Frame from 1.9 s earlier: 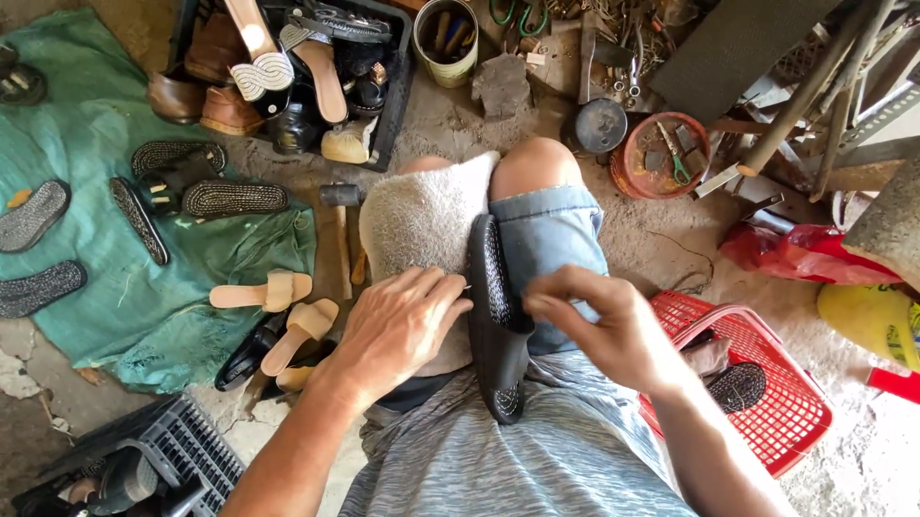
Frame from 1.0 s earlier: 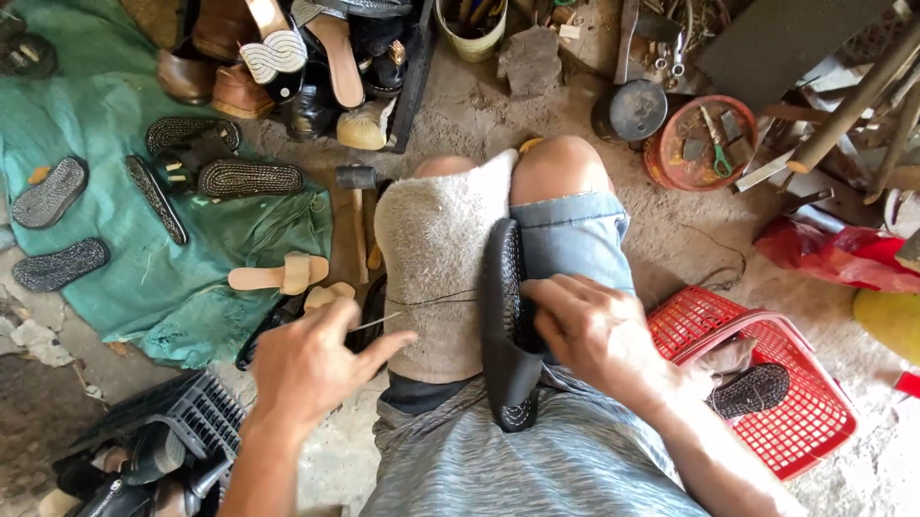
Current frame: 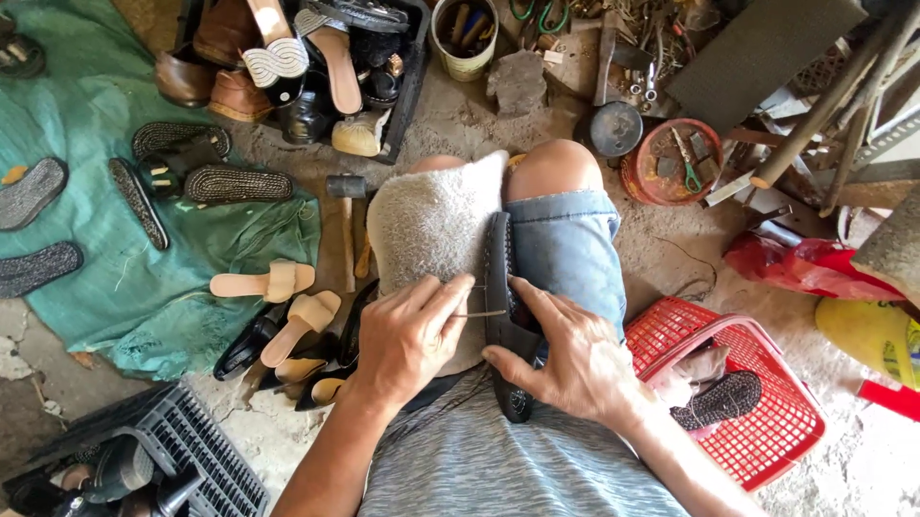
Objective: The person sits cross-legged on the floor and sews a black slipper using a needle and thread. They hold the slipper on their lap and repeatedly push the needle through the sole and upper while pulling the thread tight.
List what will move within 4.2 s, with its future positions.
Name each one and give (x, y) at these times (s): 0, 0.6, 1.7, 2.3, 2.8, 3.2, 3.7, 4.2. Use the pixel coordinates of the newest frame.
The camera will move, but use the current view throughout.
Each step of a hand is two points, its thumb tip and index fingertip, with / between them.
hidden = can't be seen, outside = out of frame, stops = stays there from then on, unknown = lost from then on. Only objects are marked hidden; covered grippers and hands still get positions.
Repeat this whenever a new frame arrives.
stitching awl needle: (471, 314) (474, 341) (210, 388) (478, 339) (475, 349) (472, 350) (469, 348) (467, 315)
black sewing thread: (476, 289) (439, 293) (433, 302) (407, 304) (409, 306) (409, 305) (409, 307) (439, 313)
left hand: (462, 300)/(470, 283) (469, 320)/(452, 343) (245, 363)/(228, 362) (478, 319)/(482, 290) (482, 322)/(491, 310) (481, 317)/(492, 307) (469, 315)/(480, 307) (437, 359)/(454, 312)
right hand: (489, 353)/(516, 280) (503, 352)/(517, 283) (658, 277)/(666, 292) (547, 309)/(538, 289) (560, 305)/(538, 286) (553, 310)/(526, 279) (563, 326)/(530, 302) (495, 374)/(525, 321)

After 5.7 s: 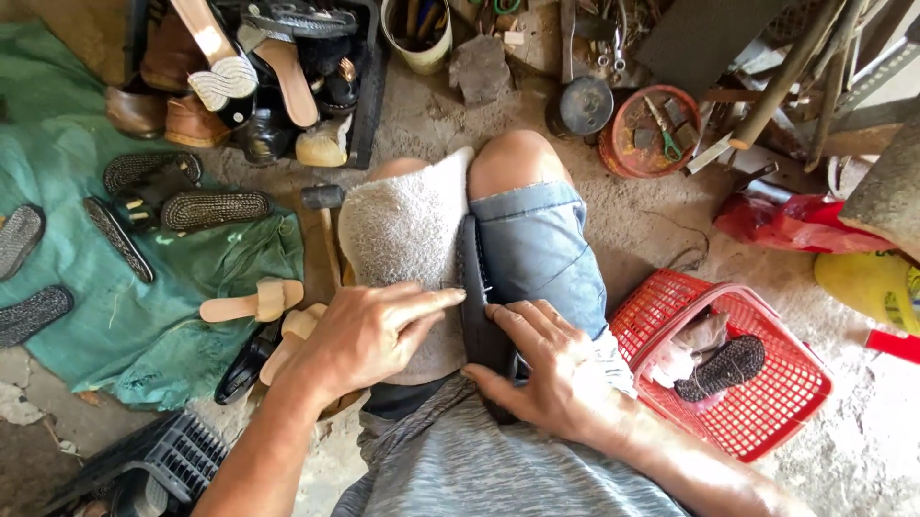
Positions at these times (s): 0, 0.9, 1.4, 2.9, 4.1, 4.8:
black slide slipper: (482, 319) (482, 338) (482, 325) (484, 321) (485, 322) (501, 320)
stitching awl needle: (447, 300) (443, 309) (448, 307) (446, 298) (234, 394) (225, 372)
black sewing thread: hidden (520, 341) hidden (448, 302) (414, 312) (415, 309)
left hand: (433, 322)/(456, 294) (423, 319)/(439, 321) (452, 323)/(442, 317) (429, 306)/(441, 270) (257, 374)/(253, 368) (242, 347)/(223, 333)
right hand: (471, 366)/(488, 308) (546, 348)/(538, 353) (498, 308)/(487, 295) (495, 379)/(499, 299) (514, 340)/(525, 302) (649, 249)/(665, 239)

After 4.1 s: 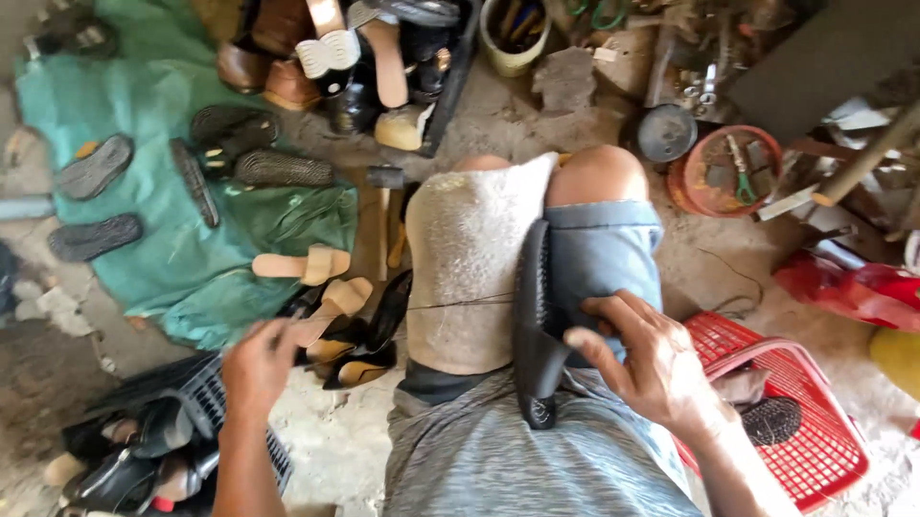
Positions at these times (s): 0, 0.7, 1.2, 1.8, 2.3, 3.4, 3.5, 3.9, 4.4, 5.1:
stitching awl needle: (282, 340) (283, 318) (492, 337) (497, 355) (499, 362) (502, 320) (499, 320) (508, 314) (511, 308) (500, 316)
black sewing thread: (460, 302) (472, 298) (429, 295) (437, 299) (436, 304) (473, 312) (471, 313) (498, 299) (510, 296) (545, 329)
left hand: (307, 327)/(302, 321) (302, 298)/(288, 282) (494, 335)/(499, 322) (512, 351)/(521, 333) (512, 343)/(521, 328) (467, 353)/(491, 324) (467, 353)/(490, 324) (473, 340)/(506, 313) (504, 325)/(534, 305) (483, 331)/(496, 324)
right hand: (573, 347)/(588, 313) (721, 288)/(741, 281) (581, 318)/(585, 317) (661, 346)/(667, 382) (591, 322)/(561, 299) (521, 374)/(556, 329) (520, 373)/(556, 327) (516, 369)/(549, 322) (517, 364)/(553, 318) (637, 308)/(637, 290)

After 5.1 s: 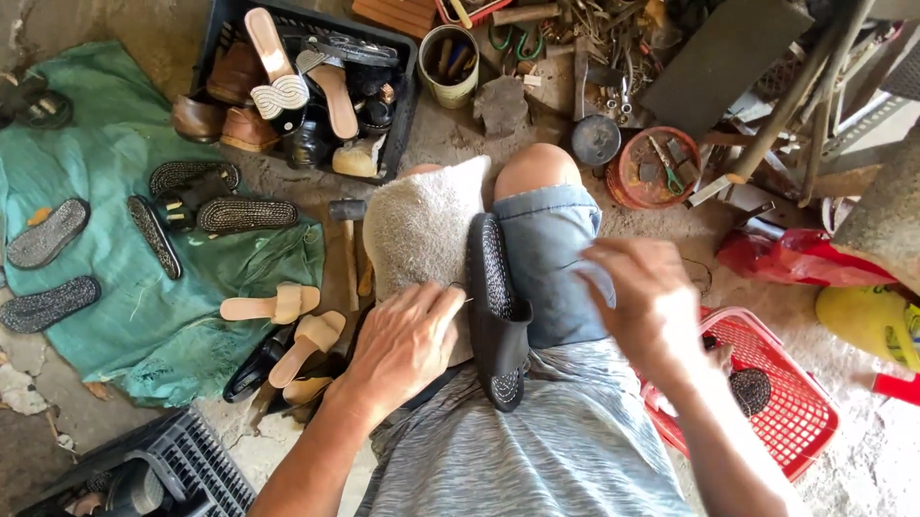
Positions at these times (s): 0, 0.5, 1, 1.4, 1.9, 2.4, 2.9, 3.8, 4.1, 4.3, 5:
black slide slipper: (496, 313) (496, 313) (499, 312) (501, 302) (495, 290) (509, 298) stops
stitching awl needle: (463, 302) (459, 300) (469, 299) (469, 297) (350, 319) (392, 323) (473, 295) (215, 399) (338, 361) (461, 324) (466, 325)
black sewing thread: (503, 298) (534, 314) (494, 306) (466, 300) (436, 294) (454, 289) (475, 288) (445, 311) (437, 302) (468, 285) (566, 293)
left hand: (449, 317)/(461, 310) (443, 312)/(458, 316) (448, 305)/(468, 309) (466, 302)/(466, 305) (406, 323)/(350, 307) (432, 317)/(431, 331) (467, 297)/(471, 281) (248, 381)/(228, 377) (347, 310)/(340, 285) (459, 316)/(460, 269) (467, 315)/(485, 292)
right hand: (583, 274)/(579, 256) (557, 321)/(541, 325) (514, 291)/(513, 287) (522, 293)/(509, 272) (522, 274)/(511, 253) (593, 301)/(588, 293) (581, 302)/(558, 313) (669, 234)/(661, 247) (637, 261)/(637, 250) (558, 291)/(539, 274) (612, 297)/(611, 318)

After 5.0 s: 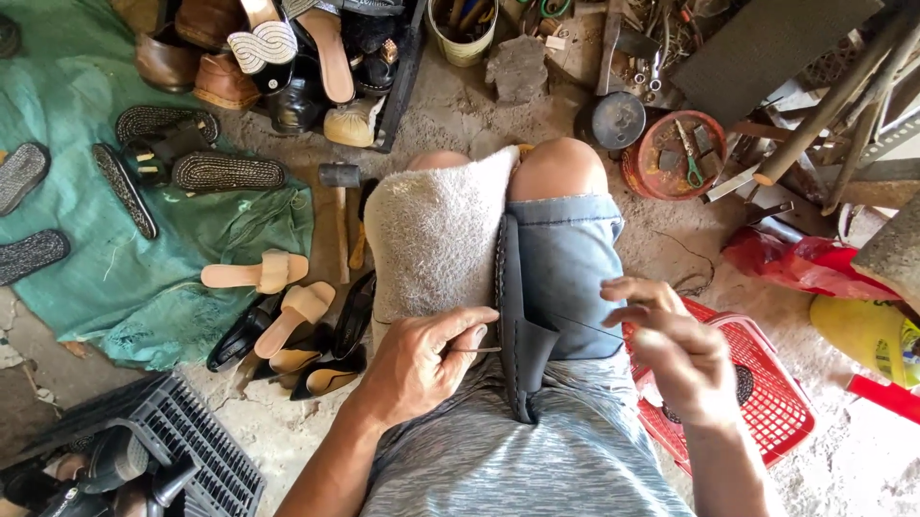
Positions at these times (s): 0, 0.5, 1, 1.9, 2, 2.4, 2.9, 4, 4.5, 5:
stitching awl needle: (470, 350) (493, 353) (487, 335) (487, 326) (488, 325) (487, 315) (474, 319) (476, 324) (384, 331) (411, 355)
black sewing thread: (582, 325) (394, 323) (443, 317) (446, 312) (453, 313) (479, 308) hidden hidden (436, 310) (461, 320)
left hand: (471, 339)/(492, 315) (493, 329)/(509, 314) (452, 374)/(475, 331) (462, 360)/(486, 329) (463, 354)/(489, 329) (472, 337)/(510, 315) (448, 330)/(472, 324) (486, 346)/(478, 325) (422, 358)/(358, 353) (456, 355)/(431, 371)
right hand: (633, 337)/(629, 358) (625, 317)/(639, 349) (514, 382)/(540, 327) (507, 372)/(527, 339) (505, 372)/(525, 339) (506, 371)/(526, 337) (627, 287)/(649, 278) (524, 324)/(518, 315) (544, 319)/(530, 300) (614, 317)/(599, 293)

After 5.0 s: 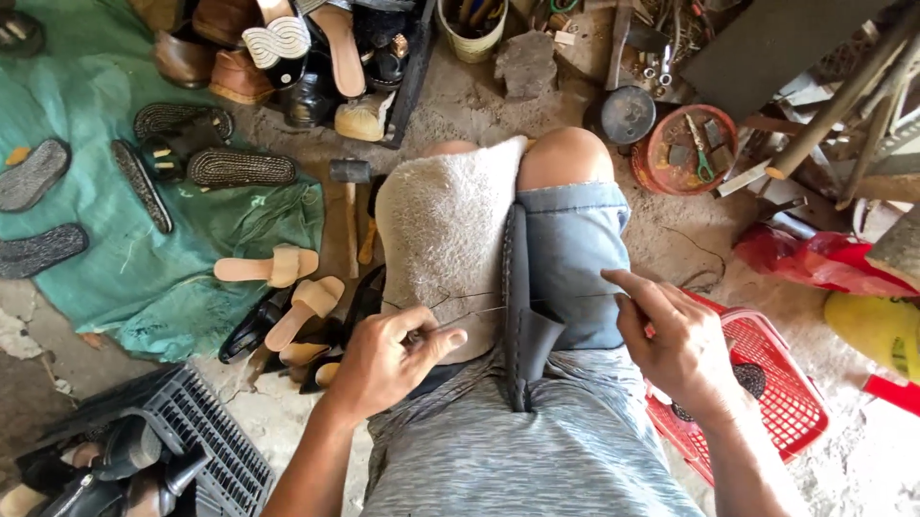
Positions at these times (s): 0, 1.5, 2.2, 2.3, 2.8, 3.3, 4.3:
stitching awl needle: (414, 339) (233, 347) (350, 315) (417, 336) (480, 350) (436, 313) (478, 329)
black sewing thread: (463, 304) (438, 303) (436, 304) (460, 301) (402, 313) (466, 308) (439, 312)
left hand: (458, 340)/(434, 355) (260, 326)/(259, 331) (373, 301)/(360, 275) (440, 319)/(433, 282) (488, 330)/(497, 308) (442, 333)/(451, 294) (443, 362)/(473, 331)
right hand: (616, 302)/(600, 278) (558, 313)/(563, 306) (685, 320)/(669, 352) (692, 309)/(671, 343) (666, 281)/(664, 310) (624, 315)/(626, 318) (517, 357)/(527, 288)

